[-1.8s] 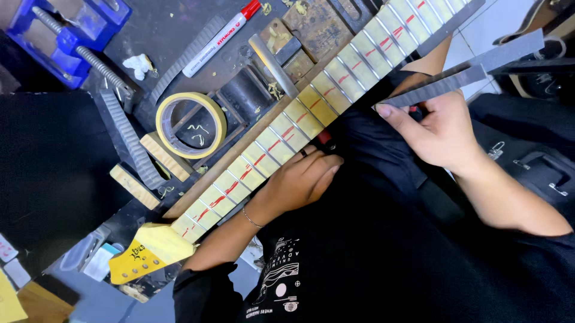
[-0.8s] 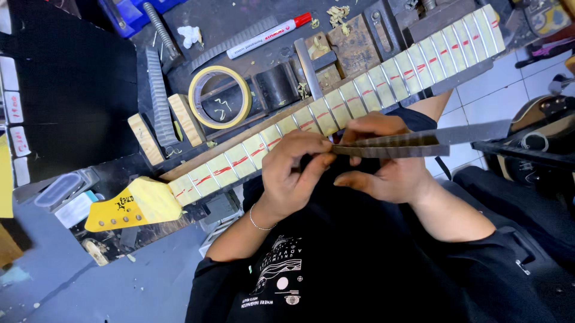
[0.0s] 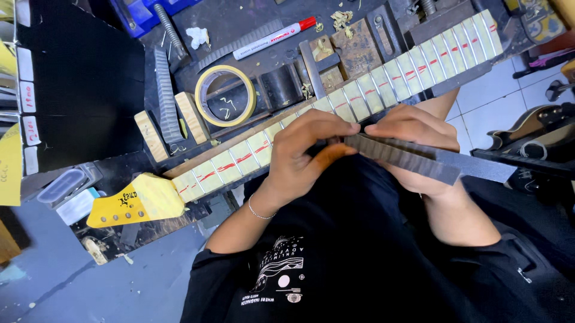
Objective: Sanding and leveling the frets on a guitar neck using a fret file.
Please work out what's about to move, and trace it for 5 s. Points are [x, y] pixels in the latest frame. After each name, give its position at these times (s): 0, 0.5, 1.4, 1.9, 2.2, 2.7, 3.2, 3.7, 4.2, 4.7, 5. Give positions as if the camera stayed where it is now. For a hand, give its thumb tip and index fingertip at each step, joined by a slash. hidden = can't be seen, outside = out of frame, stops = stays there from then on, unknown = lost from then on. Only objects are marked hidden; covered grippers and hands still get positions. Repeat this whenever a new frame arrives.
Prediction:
folded gray sandpaper strip: [422, 160] [396, 142] [435, 157] [448, 175] [465, 184] [466, 205] [474, 141] [479, 142] [481, 150] [485, 147] [484, 156]
left hand: [357, 150]/[356, 128] [345, 129]/[346, 112] [383, 156]/[379, 143] [384, 157]/[388, 140] [389, 153]/[398, 145] [403, 166]/[408, 150] [405, 143]/[407, 130] [413, 145]/[417, 130] [413, 144]/[416, 131] [416, 145]/[415, 133] [413, 146]/[412, 139]
right hand: [369, 148]/[373, 131] [365, 136]/[375, 119] [394, 147]/[393, 136] [389, 152]/[399, 141] [394, 159]/[411, 144] [405, 162]/[412, 153] [405, 145]/[405, 123] [413, 141]/[409, 127] [412, 144]/[409, 130] [423, 136]/[417, 131] [411, 145]/[413, 137]

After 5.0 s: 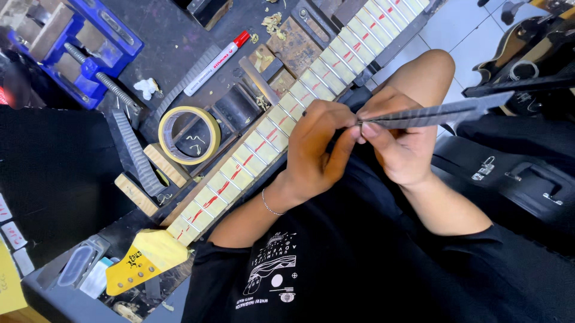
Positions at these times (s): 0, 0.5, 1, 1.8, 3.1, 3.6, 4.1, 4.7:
folded gray sandpaper strip: [431, 115] [439, 126] [423, 126] outside outside outside outside [430, 21]
left hand: [359, 129]/[357, 122] [362, 130]/[363, 116] [345, 140]/[344, 136] [285, 74]/[298, 64] [271, 59]/[277, 38] [258, 62]/[265, 44] [233, 90]/[244, 74] [264, 152]/[269, 141]
right hand: [365, 125]/[365, 117] [366, 127]/[367, 121] [347, 132]/[346, 126] outside outside outside outside [370, 41]/[369, 40]

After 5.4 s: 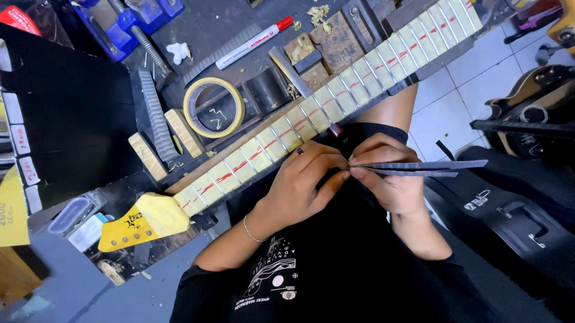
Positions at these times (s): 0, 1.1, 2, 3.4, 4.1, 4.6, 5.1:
folded gray sandpaper strip: [417, 168] [367, 163] [369, 167] [388, 135] [395, 123] [389, 114] [383, 84]
left hand: [346, 172]/[348, 165] [297, 166]/[301, 167] [304, 144]/[307, 145] [312, 176]/[321, 170] [296, 158]/[308, 150] [303, 161]/[311, 161] [303, 161]/[311, 159]
right hand: [349, 166]/[352, 165] [307, 167]/[308, 158] [315, 147]/[319, 144] [340, 115]/[343, 118] [345, 110]/[349, 115] [340, 106]/[345, 116] [331, 89]/[346, 123]

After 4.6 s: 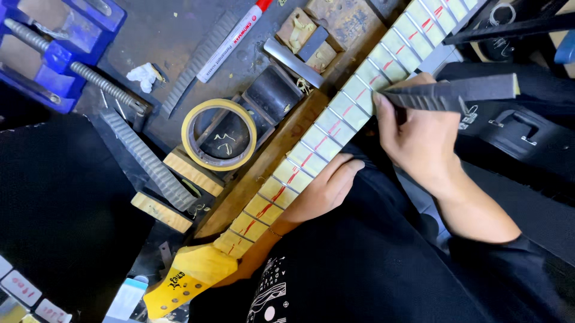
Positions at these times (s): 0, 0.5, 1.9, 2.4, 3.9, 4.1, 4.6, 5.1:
folded gray sandpaper strip: [446, 94] [427, 58] [437, 78] [422, 42] [414, 55] [441, 95] [430, 73] [410, 48]
right hand: [379, 96]/[386, 105] [360, 77]/[385, 110] [368, 91]/[376, 90] [358, 68]/[398, 109] [356, 71]/[379, 98] [380, 96]/[389, 105] [369, 84]/[377, 89] [353, 68]/[373, 87]

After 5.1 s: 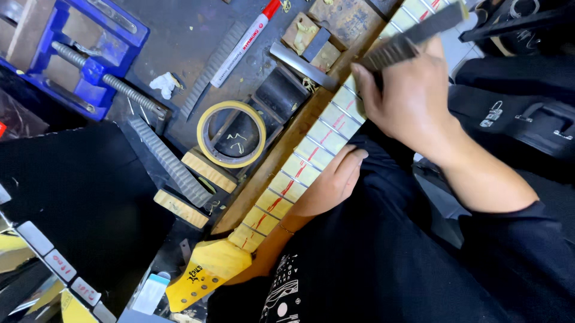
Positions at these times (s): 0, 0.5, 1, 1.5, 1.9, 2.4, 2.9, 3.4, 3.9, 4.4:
folded gray sandpaper strip: [410, 42] [403, 33] [423, 45] [435, 59] [433, 49] [451, 65] [456, 101] [449, 96] [437, 95] [398, 40]
right hand: [355, 66]/[376, 83] [352, 63]/[394, 94] [365, 76]/[399, 99] [373, 80]/[386, 87] [372, 80]/[401, 99] [383, 87]/[390, 88] [389, 98]/[402, 100] [390, 94]/[402, 102] [386, 86]/[399, 96] [355, 64]/[396, 95]

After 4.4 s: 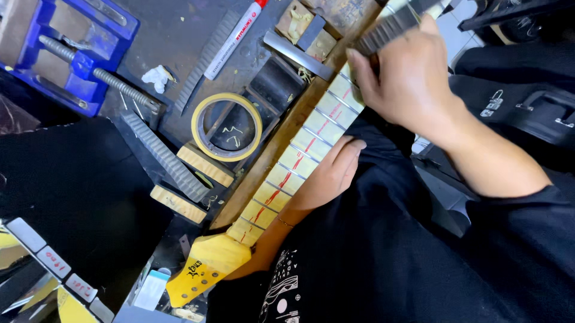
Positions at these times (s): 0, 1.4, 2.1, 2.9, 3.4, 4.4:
folded gray sandpaper strip: [395, 24] [400, 16] [435, 27] [448, 53] [426, 137] [421, 116]
left hand: [357, 148]/[363, 145] [353, 149]/[360, 143] [357, 149]/[363, 143] [361, 149]/[366, 144] [365, 150]/[371, 141] [364, 138]/[371, 125]
right hand: [351, 51]/[394, 82] [351, 51]/[392, 75] [373, 68]/[413, 94] [386, 83]/[396, 87] [373, 146]/[373, 146] [394, 81]/[382, 76]

